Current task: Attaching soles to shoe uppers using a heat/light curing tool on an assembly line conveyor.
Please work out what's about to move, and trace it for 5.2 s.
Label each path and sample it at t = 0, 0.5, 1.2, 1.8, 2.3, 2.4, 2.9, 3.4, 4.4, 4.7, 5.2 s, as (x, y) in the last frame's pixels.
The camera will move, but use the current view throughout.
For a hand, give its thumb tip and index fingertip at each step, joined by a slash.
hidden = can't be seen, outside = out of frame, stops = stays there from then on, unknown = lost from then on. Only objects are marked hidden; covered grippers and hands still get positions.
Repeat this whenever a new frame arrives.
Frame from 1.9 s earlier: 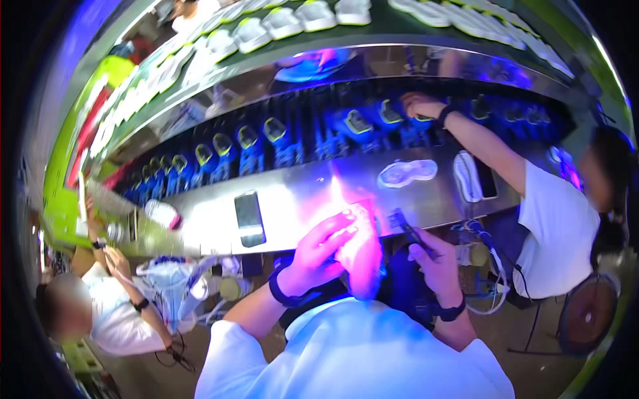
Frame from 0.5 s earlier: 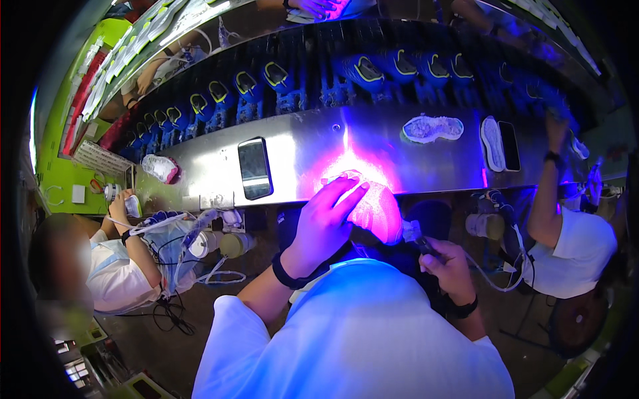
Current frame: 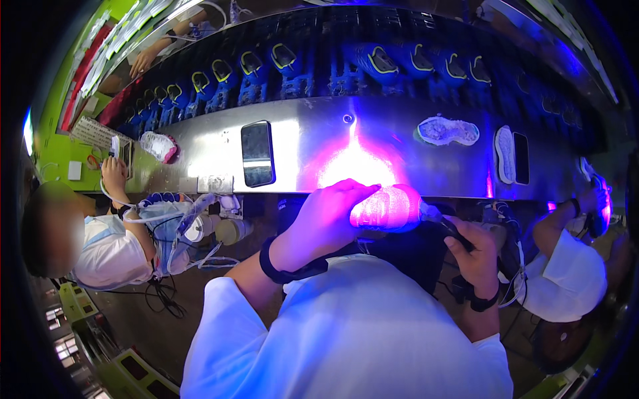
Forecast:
black-handled brush: (443, 222) (439, 199) (428, 225) (452, 237) (447, 212) (444, 208) (446, 216) (450, 173) (465, 195) (477, 195) (464, 180)
blue shoe upper with yellow-green collar: (385, 207) (391, 194) (387, 216) (396, 192) (387, 210) (388, 210) (405, 210) (406, 200) (300, 64) (312, 76) (303, 64)
left hand: (363, 221)/(378, 185) (382, 242)/(384, 187) (390, 230)/(387, 210) (402, 197)/(365, 171) (362, 195)/(384, 207) (362, 196)/(389, 204) (380, 188)/(407, 206) (402, 232)/(398, 175) (329, 60)/(309, 59) (315, 44)/(304, 39) (359, 77)/(349, 45)
right hand: (445, 240)/(447, 216) (438, 214)/(437, 194) (428, 239)/(426, 218) (452, 254)/(449, 234) (456, 229)/(451, 203) (452, 226)/(447, 200) (441, 225)/(442, 205) (456, 197)/(458, 170) (464, 218)/(466, 198) (471, 213)/(472, 199) (463, 198)/(464, 183)

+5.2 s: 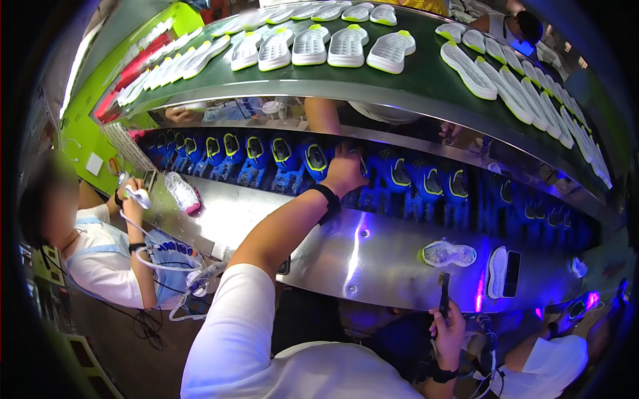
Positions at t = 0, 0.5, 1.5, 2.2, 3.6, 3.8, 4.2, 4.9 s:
black-handled brush: (444, 296) (454, 312) (464, 319) (449, 334) (452, 332) (453, 329) (456, 315) (452, 317)
blue shoe upper with yellow-green collar: (398, 176) (398, 176) (421, 345) (437, 322) (428, 316) (424, 320) (424, 319) (435, 320)
left hand: (368, 182)/(365, 149) (409, 194)/(406, 158) (398, 333)/(416, 308) (408, 325)/(430, 321) (395, 316)/(414, 294) (397, 325)/(410, 299) (405, 345)/(413, 301) (425, 333)/(417, 306)
right hand: (439, 314)/(444, 299) (445, 327)/(451, 315) (459, 337)/(466, 315) (444, 349)/(448, 329) (449, 345)/(453, 328) (453, 342)/(458, 324) (455, 329)/(457, 310) (448, 329)/(452, 311)

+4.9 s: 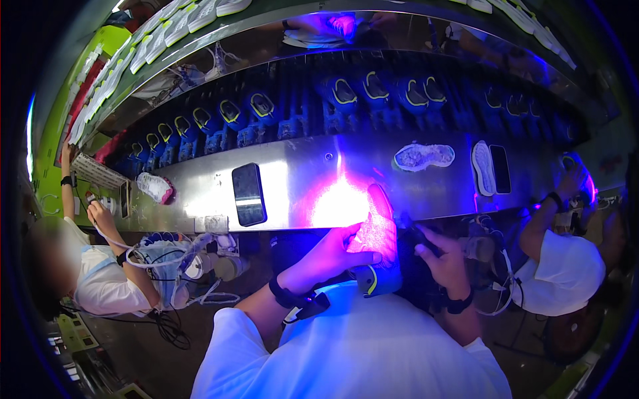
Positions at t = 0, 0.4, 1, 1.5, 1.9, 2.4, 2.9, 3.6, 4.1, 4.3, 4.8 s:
black-handled brush: (417, 233) (420, 240) (434, 245) (435, 225) (437, 220) (441, 220) (442, 197) (464, 207) (455, 195) (463, 211) (478, 199)
blue shoe upper with yellow-green collar: (377, 241) (379, 243) (375, 218) (382, 230) (388, 231) (395, 231) (412, 211) (296, 104) stops
blue shoe upper with yellow-green collar: (375, 88) (375, 88) (375, 88) (375, 88) (375, 88) (375, 88) (375, 88) (375, 88) (366, 90) (396, 105) (455, 167)
left hand: (378, 259)/(371, 227) (374, 250)/(359, 227) (374, 212)/(367, 208) (360, 218)/(390, 228) (366, 221)/(398, 229) (372, 221)/(405, 228) (404, 220)/(404, 186) (302, 88)/(292, 87) (379, 112)/(364, 83) (386, 143)/(379, 105) (406, 190)/(388, 163)
right hand: (417, 249)/(416, 226) (422, 254)/(420, 231) (439, 260)/(437, 238) (441, 239)/(436, 216) (440, 237)/(437, 213) (447, 235)/(442, 213) (441, 212)/(443, 191) (461, 226)/(461, 212) (452, 212)/(454, 196) (461, 226)/(462, 210) (478, 215)/(479, 196)

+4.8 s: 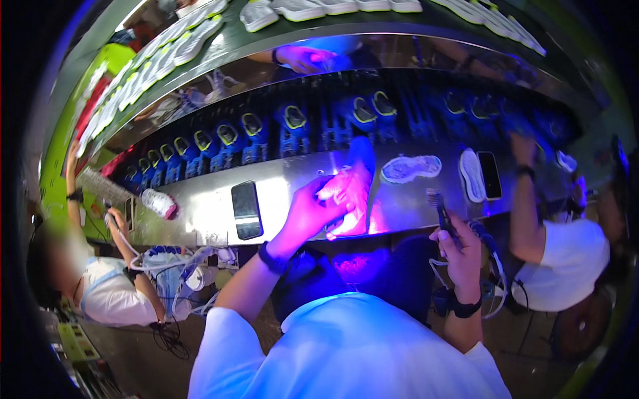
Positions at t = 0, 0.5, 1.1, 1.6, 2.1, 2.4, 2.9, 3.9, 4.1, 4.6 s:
black-handled brush: (441, 213) (413, 219) (418, 239) (421, 257) (423, 260) (425, 248) (422, 238) (427, 248) (426, 245) (433, 259)
blue shoe upper with yellow-green collar: (353, 190) (363, 257) (376, 227) (372, 243) (380, 237) (375, 231) (374, 243) (390, 244) (387, 240) (377, 231)
left hand: (353, 208)/(339, 181) (352, 262)/(368, 249) (362, 242)/(378, 230) (348, 250)/(369, 229) (350, 249)/(373, 222) (351, 243)/(360, 214) (371, 279)/(373, 231) (387, 246)/(372, 233) (387, 244)/(363, 230) (377, 230)/(357, 219)
right hand: (441, 233)/(444, 209) (419, 239)/(417, 210) (422, 255)/(417, 233) (424, 275)/(417, 252) (425, 279)/(416, 257) (425, 263)/(424, 241) (423, 255)/(419, 232) (428, 267)/(424, 247) (429, 261)/(423, 241) (437, 274)/(433, 252)

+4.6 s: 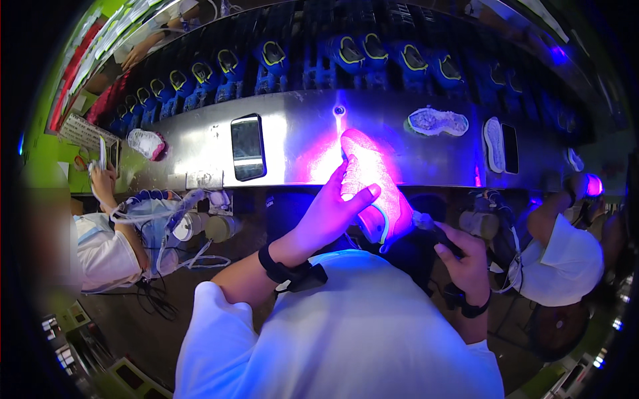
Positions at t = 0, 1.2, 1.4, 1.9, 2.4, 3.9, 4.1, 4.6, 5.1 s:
black-handled brush: (435, 230) (420, 180) (416, 196) (460, 190) (450, 174) (455, 186) (449, 185) (450, 225) (447, 224)
blue shoe upper with yellow-green collar: (375, 190) (339, 183) (311, 110) (289, 46) (344, 55) stops
blue shoe upper with yellow-green collar: (349, 53) (349, 53) (349, 53) (349, 53) (338, 30) (430, 224) (433, 215) (428, 194) (425, 201)
left hand: (376, 188)/(352, 169) (348, 159)/(373, 167) (336, 98)/(330, 96) (298, 34)/(287, 39) (346, 73)/(333, 35) (394, 218)/(417, 203) (401, 220)/(423, 210) (403, 204)/(424, 197) (379, 201)/(411, 182)
right hand: (437, 249)/(437, 223) (418, 203)/(421, 176) (415, 213)/(416, 187) (456, 207)/(457, 192) (446, 192)/(445, 178) (454, 206)/(459, 178) (449, 207)/(452, 179) (451, 239)/(448, 216) (447, 243)/(443, 219)

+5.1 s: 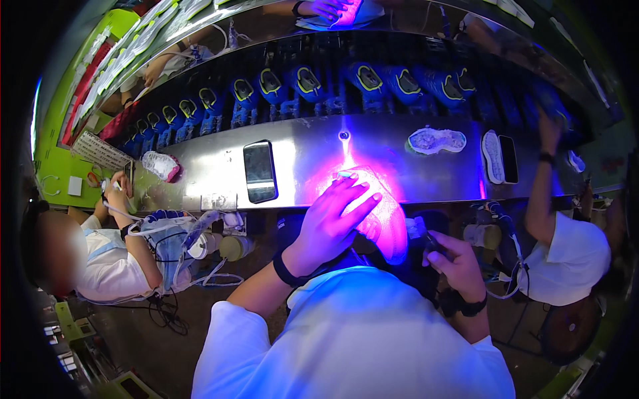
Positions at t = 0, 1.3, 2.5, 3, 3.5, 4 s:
black-handled brush: (427, 237) (439, 201) (447, 231) (441, 205) (439, 204) (437, 212)
blue shoe upper with yellow-green collar: (377, 212) (397, 210) (403, 190) (389, 204) (398, 209) (393, 169)
left hand: (353, 219)/(379, 197) (390, 247)/(394, 200) (406, 194)/(376, 171) (371, 188)/(384, 198) (369, 200)/(397, 214) (375, 161)/(384, 163)
right hand: (428, 257)/(423, 233) (439, 217)/(436, 193) (448, 248)/(444, 227) (450, 221)/(444, 196) (441, 221)/(437, 198) (434, 223)/(434, 201)

